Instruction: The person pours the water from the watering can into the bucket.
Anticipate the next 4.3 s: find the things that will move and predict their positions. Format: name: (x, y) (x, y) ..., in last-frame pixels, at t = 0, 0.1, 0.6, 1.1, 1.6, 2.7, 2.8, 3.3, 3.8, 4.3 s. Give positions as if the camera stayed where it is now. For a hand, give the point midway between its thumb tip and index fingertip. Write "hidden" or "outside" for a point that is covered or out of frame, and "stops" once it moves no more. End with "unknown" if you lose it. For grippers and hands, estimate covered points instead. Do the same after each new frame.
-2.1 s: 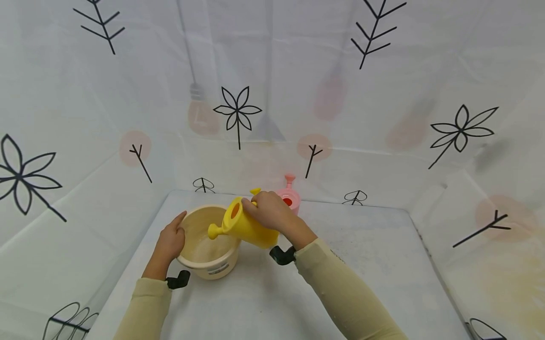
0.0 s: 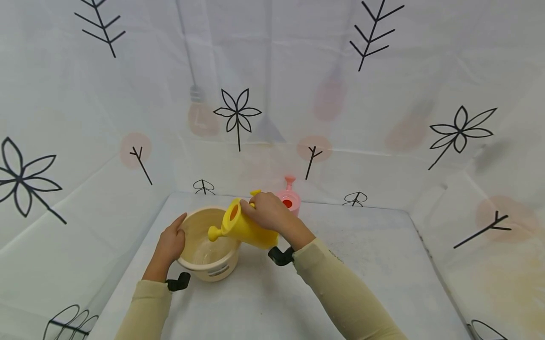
yellow watering can: (249, 226) (249, 226) (249, 226) (249, 226) (248, 226) (253, 229) (254, 230) (260, 233) (267, 233) (283, 232)
right hand: (255, 212) (255, 212) (254, 211) (252, 212) (252, 212) (267, 221) (268, 222) (278, 226) (290, 226) (311, 228)

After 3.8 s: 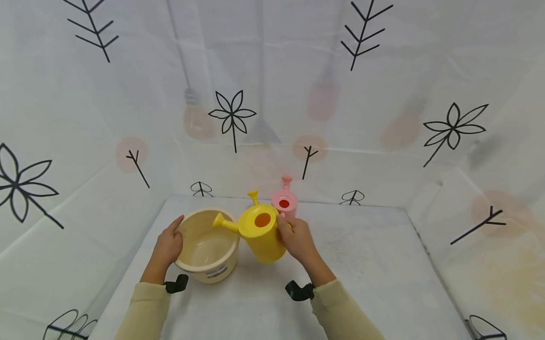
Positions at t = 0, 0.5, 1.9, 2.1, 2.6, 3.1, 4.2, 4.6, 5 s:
yellow watering can: (263, 233) (279, 232) (313, 227) (315, 227) (321, 225) (323, 227) (319, 229) stops
right hand: (286, 226) (307, 227) (342, 228) (343, 228) (346, 230) (344, 230) (332, 238) stops

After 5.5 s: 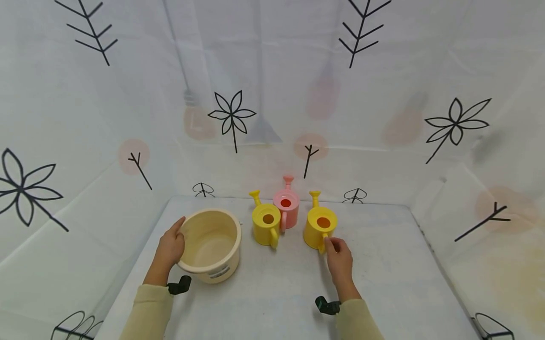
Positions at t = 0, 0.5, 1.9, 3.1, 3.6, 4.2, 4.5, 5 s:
right hand: (337, 239) (336, 235) (294, 224) (291, 216) (295, 214) (296, 215) (297, 214) (300, 210)

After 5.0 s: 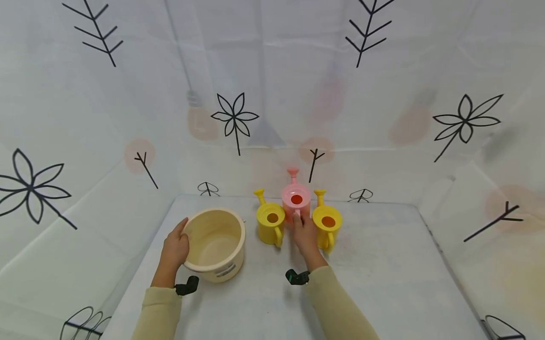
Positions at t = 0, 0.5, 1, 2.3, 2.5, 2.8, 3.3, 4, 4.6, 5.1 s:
pink watering can: (296, 203) (298, 198) (296, 194) (281, 199) (279, 202) (274, 208) (270, 212) (266, 220) (262, 219) (261, 220)
right hand: (304, 210) (306, 207) (306, 204) (309, 200) (307, 200) (303, 201) (299, 204) (292, 208) (284, 207) (280, 208)

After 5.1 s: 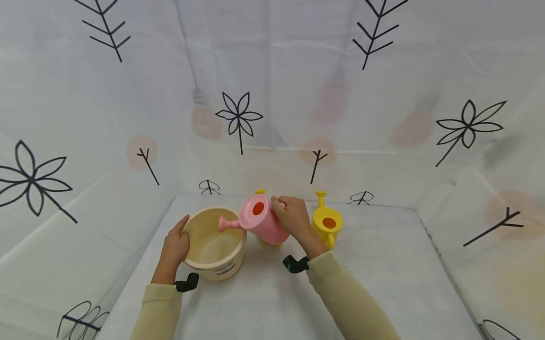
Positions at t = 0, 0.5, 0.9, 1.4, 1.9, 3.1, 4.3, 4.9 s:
right hand: (283, 208) (281, 209) (280, 208) (277, 208) (276, 208) (272, 207) stops

